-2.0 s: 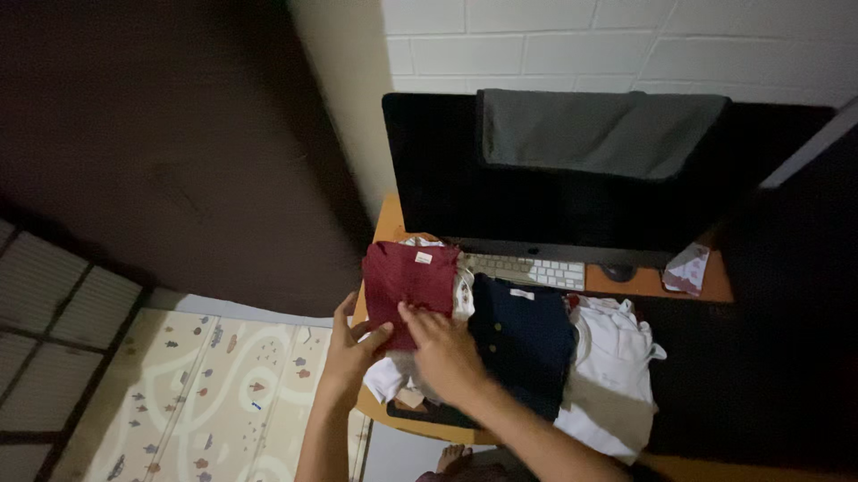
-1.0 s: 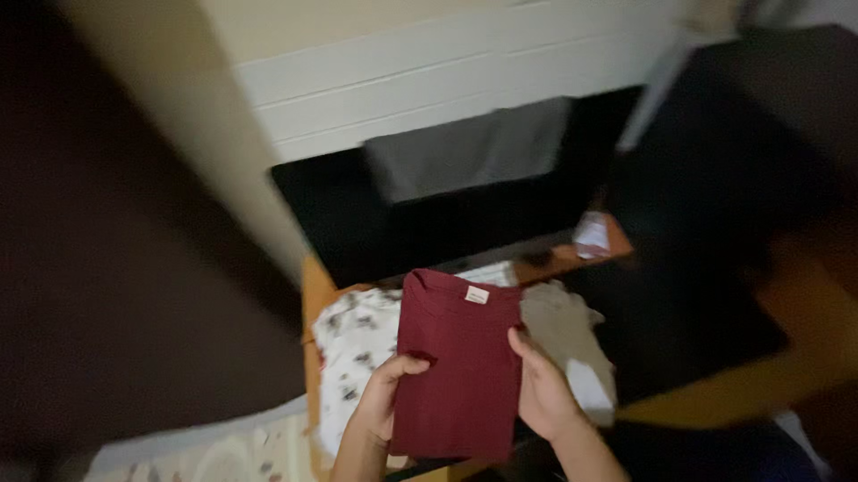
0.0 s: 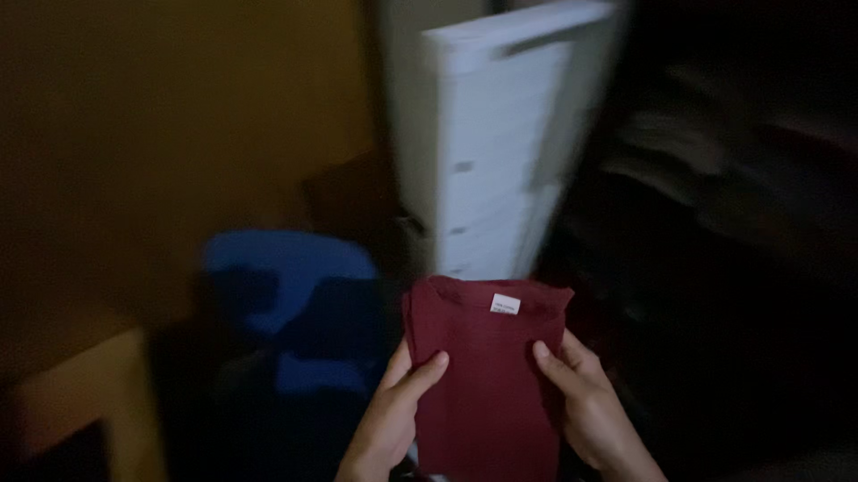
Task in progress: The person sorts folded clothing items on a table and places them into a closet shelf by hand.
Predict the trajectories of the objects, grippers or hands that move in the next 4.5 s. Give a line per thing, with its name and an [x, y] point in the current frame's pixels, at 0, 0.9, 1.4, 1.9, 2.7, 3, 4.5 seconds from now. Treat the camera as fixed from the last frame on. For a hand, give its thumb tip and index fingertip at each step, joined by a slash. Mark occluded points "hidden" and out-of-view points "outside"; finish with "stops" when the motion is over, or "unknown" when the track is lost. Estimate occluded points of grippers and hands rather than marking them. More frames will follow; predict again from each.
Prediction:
maroon folded shirt: [487, 375] [734, 224] [746, 65] [774, 35] hidden hidden hidden
left hand: [442, 350]/[429, 320] [718, 162]/[732, 149] outside [754, 11]/[737, 7] [724, 40]/[716, 33] [689, 76]/[692, 61] outside
right hand: [537, 336]/[519, 324] [812, 214]/[812, 195] [828, 5]/[844, 4] outside [779, 48]/[790, 39] [771, 179]/[785, 166] outside

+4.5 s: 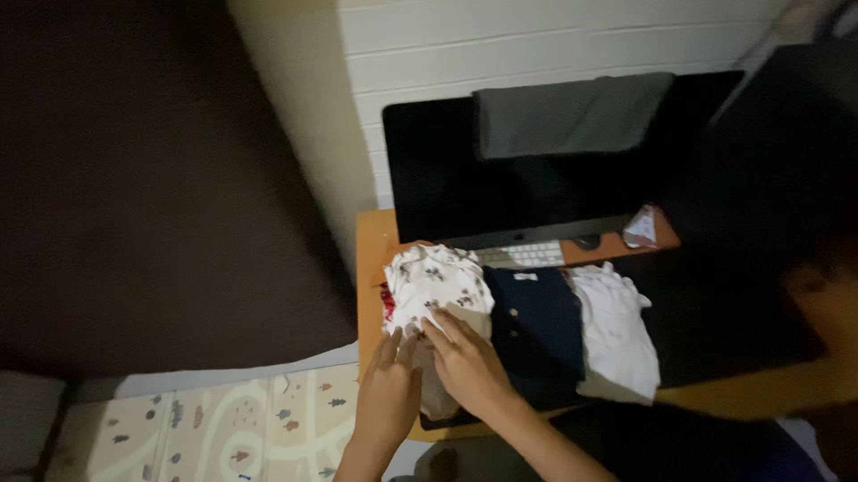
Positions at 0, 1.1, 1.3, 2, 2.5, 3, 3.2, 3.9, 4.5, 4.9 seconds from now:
white cartoon-print garment: [437, 297] [415, 178] [413, 147] [407, 177] [362, 288] [378, 269] [377, 260] [387, 241] [393, 239] [402, 208]
orange buttoned garment: [409, 246] [409, 246] [409, 246] [409, 246] [413, 166] [403, 151] [368, 137] [399, 113] [400, 156] [443, 101]
left hand: [413, 373]/[408, 336] [408, 204]/[391, 190] [406, 189]/[393, 165] [347, 201]/[396, 181] [315, 308]/[329, 305] [337, 298]/[347, 296] [339, 287]/[351, 285] [343, 255]/[364, 253] [351, 250]/[360, 249] [377, 229]/[346, 220]
right hand: [436, 353]/[426, 320] [443, 179]/[436, 185] [425, 208]/[413, 161] [423, 227]/[409, 204] [400, 187]/[398, 177] [361, 164]/[363, 157] [371, 135]/[368, 123] [424, 92]/[414, 78] [416, 160]/[411, 124] [460, 108]/[453, 70]

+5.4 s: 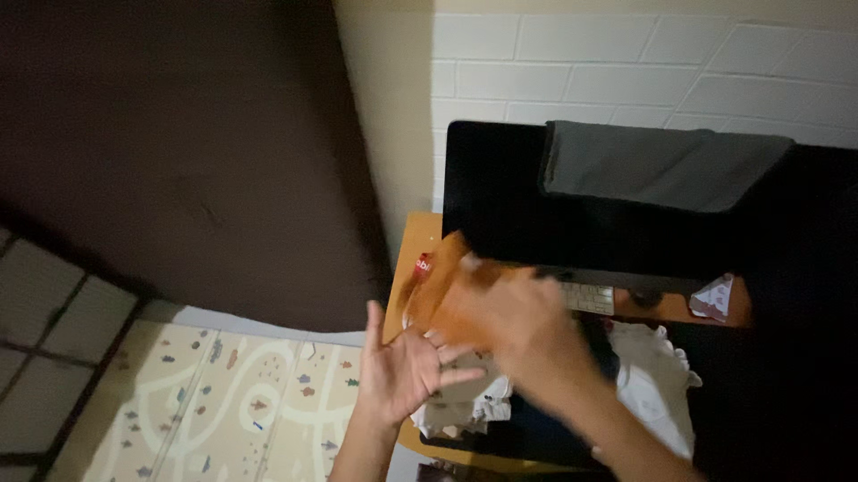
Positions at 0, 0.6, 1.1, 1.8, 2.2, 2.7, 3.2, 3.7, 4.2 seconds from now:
orange buttoned garment: [463, 295] [465, 395] [481, 421] [517, 407] [465, 403] [482, 366] [497, 327] [499, 314] [501, 316]
left hand: [371, 303]/[451, 297] [418, 396]/[444, 384] [429, 428]/[458, 420] [484, 436]/[488, 366] [404, 395]/[419, 381] [324, 381]/[395, 344] [436, 329]/[448, 307] [435, 296]/[428, 272] [440, 304]/[434, 264]
right hand: [480, 329]/[464, 298] [517, 384]/[517, 359] [526, 387]/[546, 365] [563, 407]/[528, 380] [555, 412]/[531, 384] [582, 382]/[559, 347] [593, 320]/[576, 285] [578, 297]/[559, 269] [587, 300]/[566, 275]

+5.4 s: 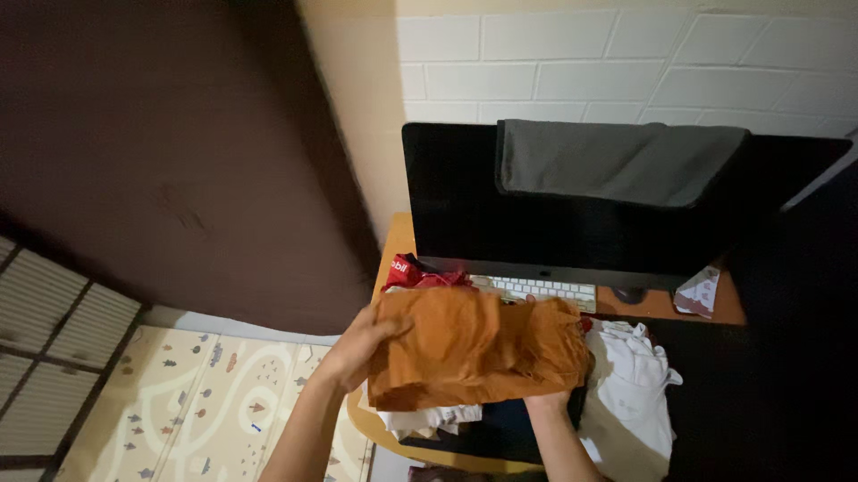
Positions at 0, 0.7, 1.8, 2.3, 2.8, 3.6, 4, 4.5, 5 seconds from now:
white cartoon-print garment: [432, 416] [432, 416] [432, 416] [432, 416] [432, 416] [432, 416] [431, 337] outside outside
orange buttoned garment: [476, 348] [476, 359] [414, 366] [437, 257] [440, 316] [433, 313] [438, 292] [432, 416] outside
left hand: [405, 322]/[410, 302] [474, 392]/[467, 341] [359, 363]/[338, 351] [354, 270]/[402, 254] [422, 320]/[387, 273] [384, 399]/[395, 385] [379, 389]/[416, 386] [409, 382]/[451, 382] [481, 471]/outside
right hand: [574, 332]/[551, 302] [573, 330]/[543, 299] [441, 341]/[461, 319] [461, 313]/[463, 297] [468, 330]/[481, 292] [415, 394]/[401, 343] [467, 336]/[462, 319] [463, 464]/[475, 410] outside

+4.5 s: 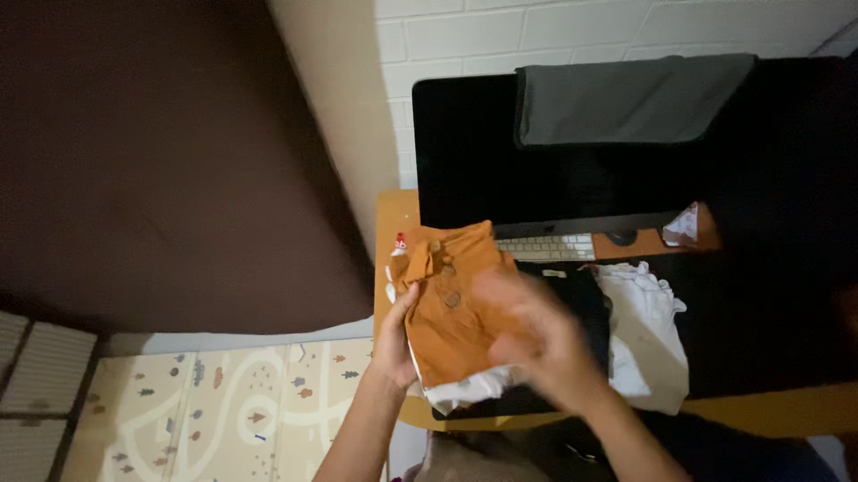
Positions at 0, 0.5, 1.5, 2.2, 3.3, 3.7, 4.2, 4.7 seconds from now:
white cartoon-print garment: [466, 390] [549, 468] hidden [576, 411] stops
orange buttoned garment: [456, 305] [550, 377] [545, 332] stops
red jersey with white lettering: [399, 245] [399, 245] [432, 292] [432, 276] [581, 378] [586, 290] [549, 337] [588, 336]
white shorts with red band: [438, 382] [438, 382] [438, 382] [438, 382] [438, 382] [438, 382] [438, 382] [443, 362]
left hand: [412, 287]/[447, 278] [495, 344]/[494, 360] [418, 332]/[428, 312] [395, 268]/[397, 257] [498, 330]/[491, 345] [485, 276]/[517, 274] [452, 330]/[451, 299] [396, 379]/[377, 364]
right hand: [492, 339]/[488, 290] [602, 380]/[582, 370] [468, 355]/[458, 295] [469, 258]/[455, 254] [569, 335]/[553, 332] [579, 326]/[573, 305] [544, 396]/[541, 418] [394, 445]/[409, 376]

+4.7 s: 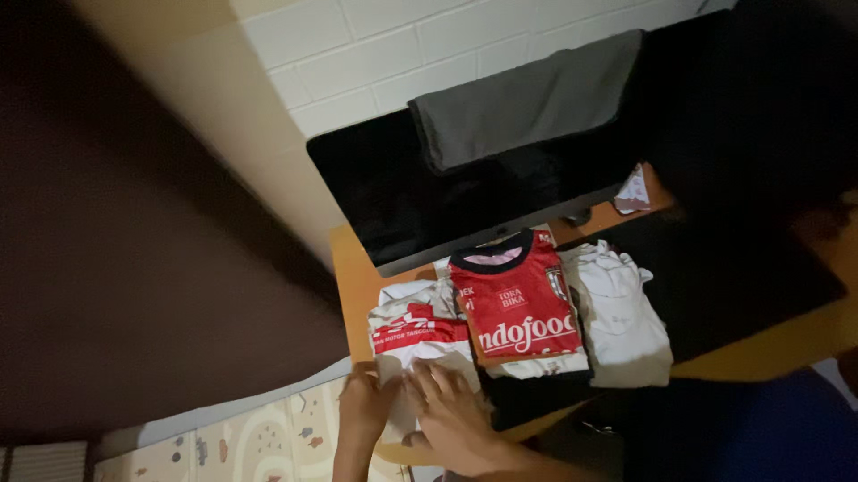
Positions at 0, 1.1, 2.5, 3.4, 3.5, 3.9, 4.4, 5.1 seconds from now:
white cartoon-print garment: [536, 366] [536, 366] [536, 366] [536, 366] [536, 366] [536, 366] [536, 366] [542, 302]
orange buttoned garment: [503, 360] hidden hidden [490, 309] [493, 279] hidden hidden hidden
red jersey with white lettering: [515, 301] [515, 301] [515, 301] [460, 282] [460, 259] [446, 283] [426, 318] [417, 323]
white shorts with red band: [422, 356] [524, 326] [512, 293] [504, 272] [502, 256] [522, 280] [370, 353] [364, 367]
left hand: [398, 378]/[376, 367] [467, 282]/[469, 264] [454, 330]/[459, 316] [469, 332]/[460, 317] [461, 335]/[470, 326] [418, 313]/[484, 309] [329, 359]/[343, 332] [324, 369]/[340, 348]
right hand: [407, 443]/[406, 373] [566, 307]/[525, 301] [471, 354]/[482, 313] [503, 318]/[503, 283] [518, 292]/[524, 275] [512, 343]/[493, 302] [478, 397]/[481, 342] [576, 283]/[562, 285]

